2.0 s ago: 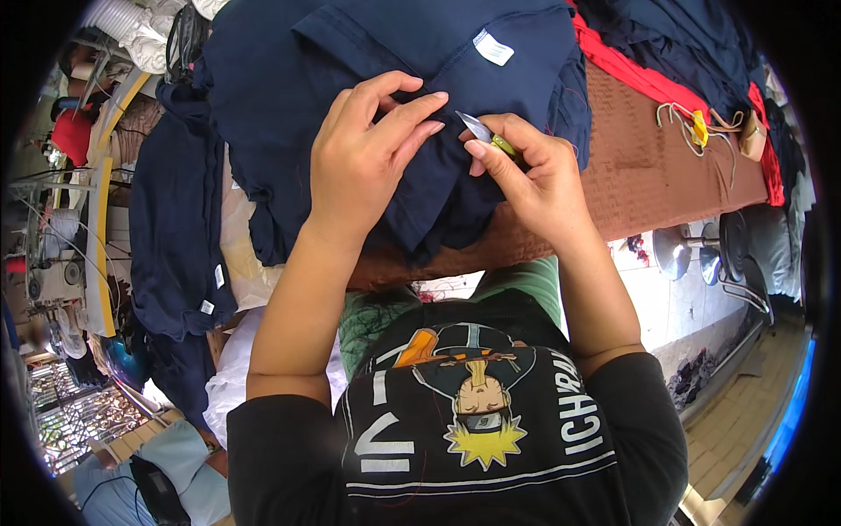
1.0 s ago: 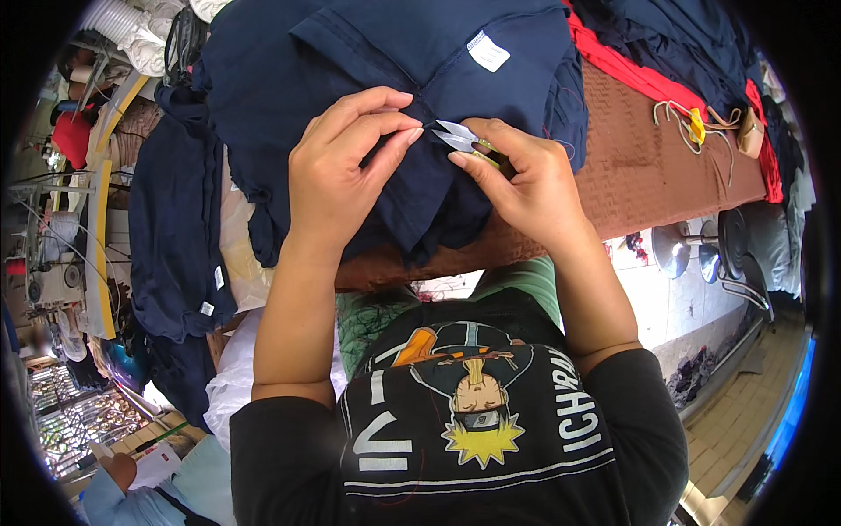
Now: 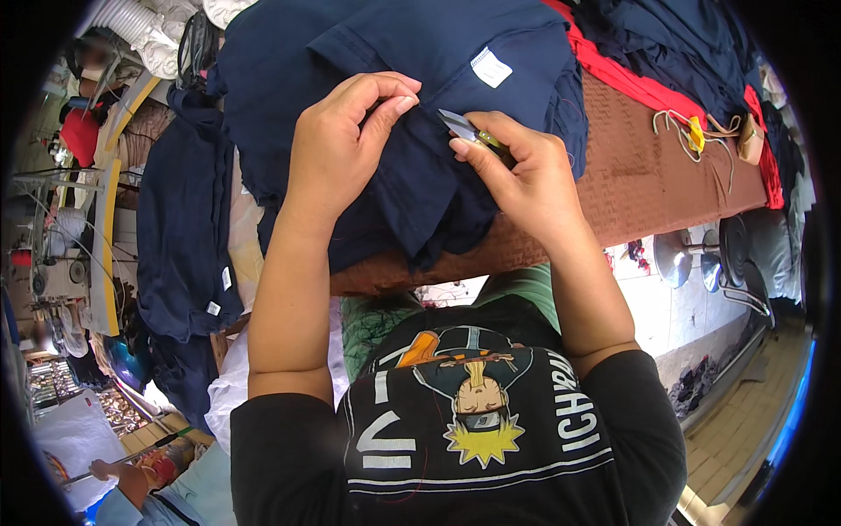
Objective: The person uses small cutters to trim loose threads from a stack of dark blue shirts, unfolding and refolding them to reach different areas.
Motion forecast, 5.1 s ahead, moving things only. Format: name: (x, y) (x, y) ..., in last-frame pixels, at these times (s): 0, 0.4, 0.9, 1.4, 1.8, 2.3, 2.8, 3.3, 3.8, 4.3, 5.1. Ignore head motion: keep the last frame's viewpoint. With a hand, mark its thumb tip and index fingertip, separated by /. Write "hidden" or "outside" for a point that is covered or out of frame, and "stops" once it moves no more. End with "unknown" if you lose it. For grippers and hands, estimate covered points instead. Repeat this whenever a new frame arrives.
yellow-handled thread snips: (477, 135) (480, 119) (531, 134) (498, 179) (495, 135) (472, 125) (457, 115) (502, 150) (633, 151) (559, 111) (542, 90)
dark blue shirt with red logo patch: (405, 103) (406, 104) (406, 104) (406, 104) (408, 100) (408, 102) (409, 102) (414, 102) (453, 86) (438, 82) (433, 76)
left hand: (409, 99)/(407, 93) (404, 181)/(391, 158) (425, 233)/(399, 207) (345, 190)/(344, 170) (415, 119)/(431, 104) (418, 102)/(421, 89) (417, 91)/(418, 83) (305, 98)/(333, 125) outside (457, 74)/(485, 58) (433, 15)/(434, 18)
right hand: (457, 145)/(465, 126) (461, 128)/(475, 119) (501, 145)/(515, 124) (476, 175)/(486, 145) (477, 140)/(485, 114) (470, 133)/(474, 114) (460, 126)/(469, 112) (461, 162)/(493, 114) (591, 128)/(585, 123) (531, 96)/(528, 117) (526, 88)/(533, 72)

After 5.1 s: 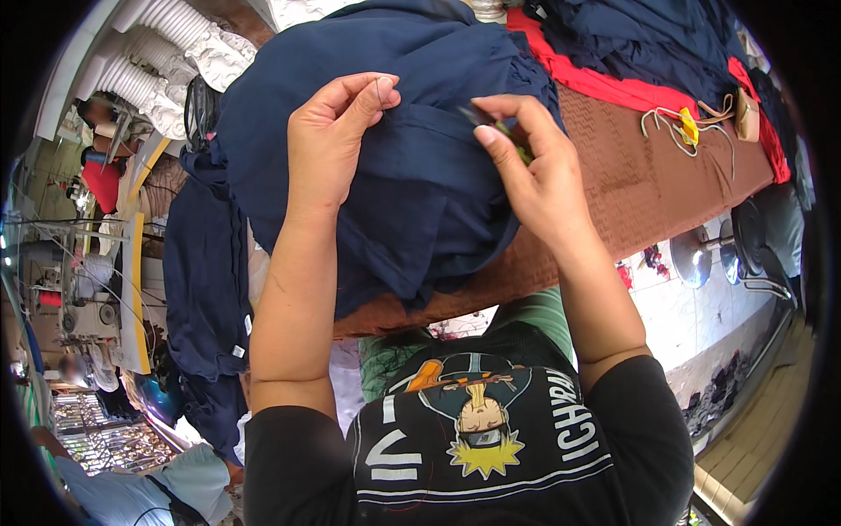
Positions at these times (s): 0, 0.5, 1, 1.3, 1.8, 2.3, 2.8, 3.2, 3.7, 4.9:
yellow-handled thread snips: (497, 130) (448, 143) (447, 143) (448, 145) (440, 142) (435, 134) (470, 123) (481, 125) (513, 170) (432, 88)
dark blue shirt with red logo patch: (394, 138) (387, 144) (389, 144) (389, 144) (390, 144) (388, 145) (399, 136) (394, 148) (371, 179) (346, 209)
right hand: (480, 132)/(486, 114) (438, 145)/(440, 135) (433, 146)/(435, 133) (436, 150)/(438, 136) (428, 147)/(429, 132) (424, 138)/(427, 124) (463, 132)/(465, 115) (473, 133)/(474, 117) (474, 175)/(456, 157) (384, 106)/(373, 64)

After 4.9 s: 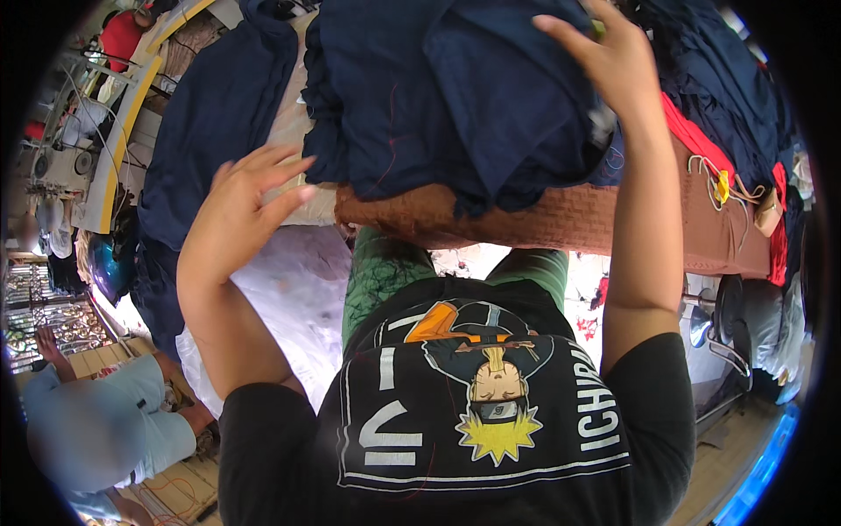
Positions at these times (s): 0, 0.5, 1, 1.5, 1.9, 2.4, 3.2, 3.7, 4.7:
yellow-handled thread snips: (598, 26) (770, 176) (703, 130) (660, 111) (732, 98) (698, 92) (499, 15) (495, 22) (485, 11)
dark blue shirt with red logo patch: (460, 79) (489, 71) (524, 80) (491, 71) (508, 45) (485, 24) stops
left hand: (313, 200)/(315, 165) (433, 8)/outside outside (331, 53)/(313, 56) outside outside (451, 42)/(455, 47) (430, 31)/(433, 29) (402, 94)/(405, 89)
right hand: (553, 13)/outside (753, 143)/(734, 111) (446, 312)/(400, 303) (639, 91)/(649, 93) (715, 69)/(711, 71) (668, 62)/(666, 55) (501, 19)/(490, 7) (478, 36)/(481, 9) (477, 15)/outside

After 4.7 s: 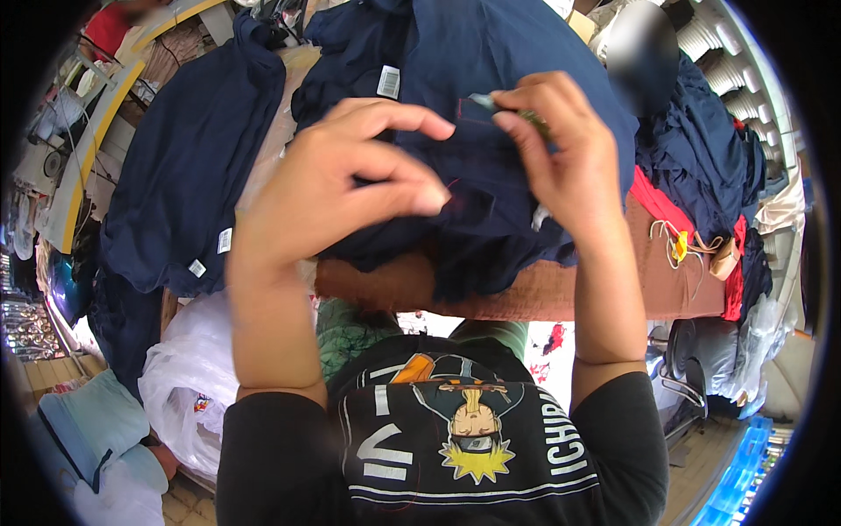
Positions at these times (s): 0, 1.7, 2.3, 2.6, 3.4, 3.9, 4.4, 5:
yellow-handled thread snips: (513, 114) (657, 203) (543, 207) (532, 215) (666, 236) (715, 201) (623, 124) (512, 139)
dark blue shirt with red logo patch: (486, 92) (486, 92) (499, 142) (503, 146) (512, 141) (514, 135) (492, 120) (488, 117)
left hand: (421, 205)/(421, 194) (456, 197)/(455, 175) (488, 192)/(487, 182) (475, 197)/(476, 185) (475, 194)/(497, 165) (336, 105)/(362, 84) (448, 112)/(440, 82) (466, 102)/(462, 100)
right hand: (504, 116)/(508, 99) (631, 191)/(646, 168) (527, 208)/(535, 190) (521, 221)/(528, 202) (623, 223)/(658, 196) (688, 174)/(683, 161) (584, 105)/(594, 91) (496, 143)/(501, 126)

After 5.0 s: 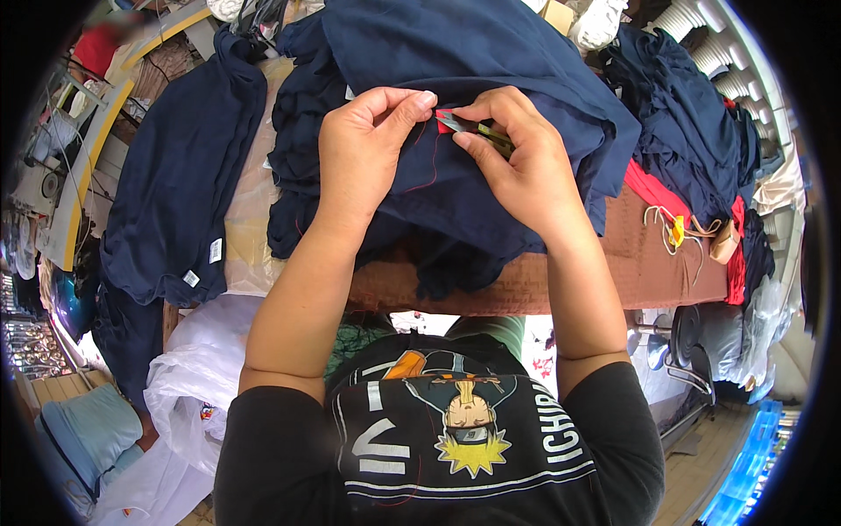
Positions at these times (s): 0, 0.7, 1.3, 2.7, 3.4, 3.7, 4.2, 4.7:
yellow-handled thread snips: (478, 130) (485, 134) (469, 145) (691, 224) (687, 248) (678, 241) (693, 253) (684, 220)
dark blue shirt with red logo patch: (460, 112) (463, 120) (462, 123) (468, 197) (468, 197) (468, 197) (468, 197) (502, 66)
left hand: (429, 98)/(428, 97) (434, 153)/(429, 134) (437, 172)/(437, 160) (349, 267)/(316, 236) (340, 354)/(330, 335) (376, 310)/(354, 309) (426, 268)/(480, 233) (30, 248)/(60, 186)
right hand: (462, 136)/(466, 119) (472, 134)/(477, 120) (461, 151)/(465, 134) (685, 206)/(693, 187) (680, 231)/(690, 209) (673, 233)/(685, 205) (683, 240)/(695, 225) (672, 212)/(683, 199)

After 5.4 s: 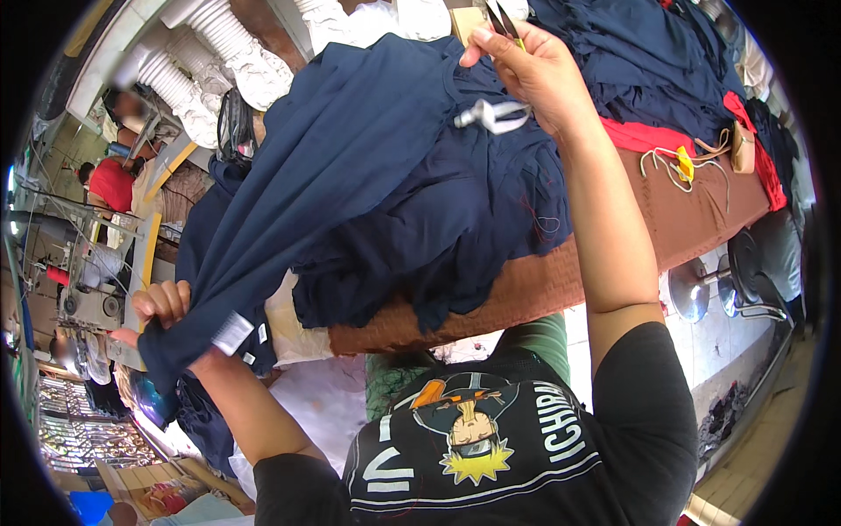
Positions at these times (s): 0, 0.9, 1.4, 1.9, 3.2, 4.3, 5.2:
yellow-handled thread snips: (505, 25) (566, 146) (557, 174) (506, 181) (555, 181) (474, 115) (465, 185)
dark blue shirt with red logo patch: (344, 151) (388, 181) (388, 181) (392, 162) (393, 146) (358, 162) (354, 172)
left hand: (111, 338)/(150, 315) (245, 219)/(241, 206) (449, 185)/(449, 178) (468, 162)/(468, 153) (488, 223)/(486, 224) (414, 186)/(405, 160) (402, 175)/(405, 173)
right hand: (475, 29)/(464, 51) (536, 147)/(525, 142) (526, 173)/(519, 166) (480, 176)/(485, 166) (521, 178)/(525, 162) (448, 117)/(451, 112) (462, 195)/(452, 175)

